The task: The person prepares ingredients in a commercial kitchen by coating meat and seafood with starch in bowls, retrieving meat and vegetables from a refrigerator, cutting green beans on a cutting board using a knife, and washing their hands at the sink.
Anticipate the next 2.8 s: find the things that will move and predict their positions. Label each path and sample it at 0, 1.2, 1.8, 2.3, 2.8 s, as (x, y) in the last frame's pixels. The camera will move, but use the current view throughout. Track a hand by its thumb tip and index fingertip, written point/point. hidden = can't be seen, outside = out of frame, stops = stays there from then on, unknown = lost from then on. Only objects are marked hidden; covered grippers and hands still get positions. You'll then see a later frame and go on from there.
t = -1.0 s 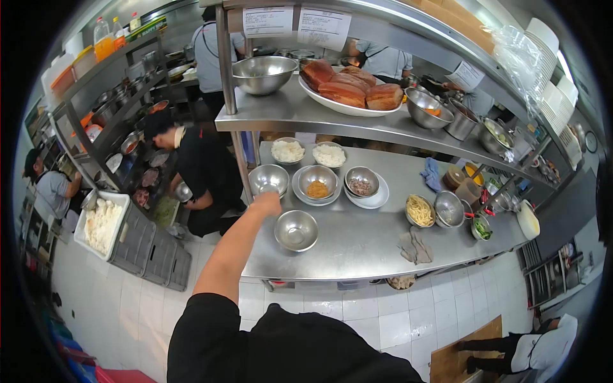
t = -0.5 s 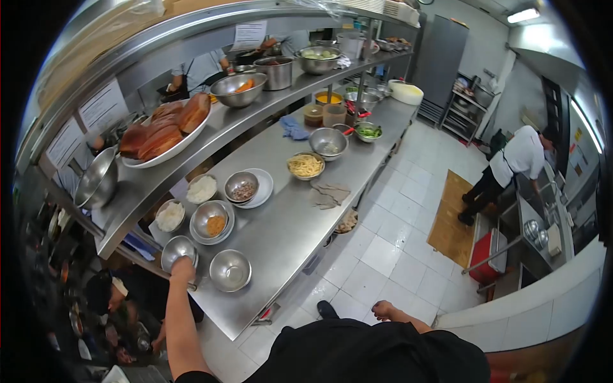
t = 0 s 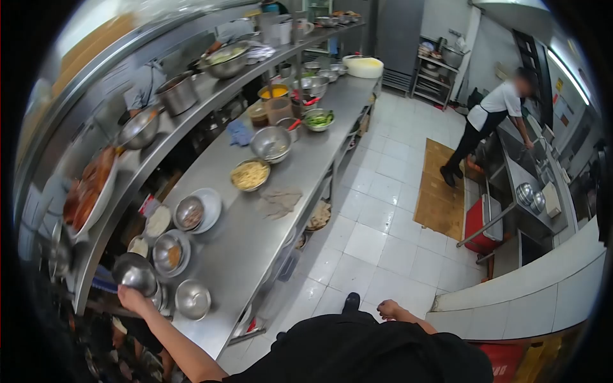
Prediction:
small empty steel bowl: (135, 274) (359, 106) (346, 87) stops
left hand: (124, 282)/(125, 277) (375, 96)/(374, 95) (382, 92)/(374, 85) (363, 73)/(356, 78) unknown
right hand: (378, 309)/(379, 312) (442, 208)/(441, 212) (446, 125)/(447, 128) (431, 101)/(431, 103) unknown

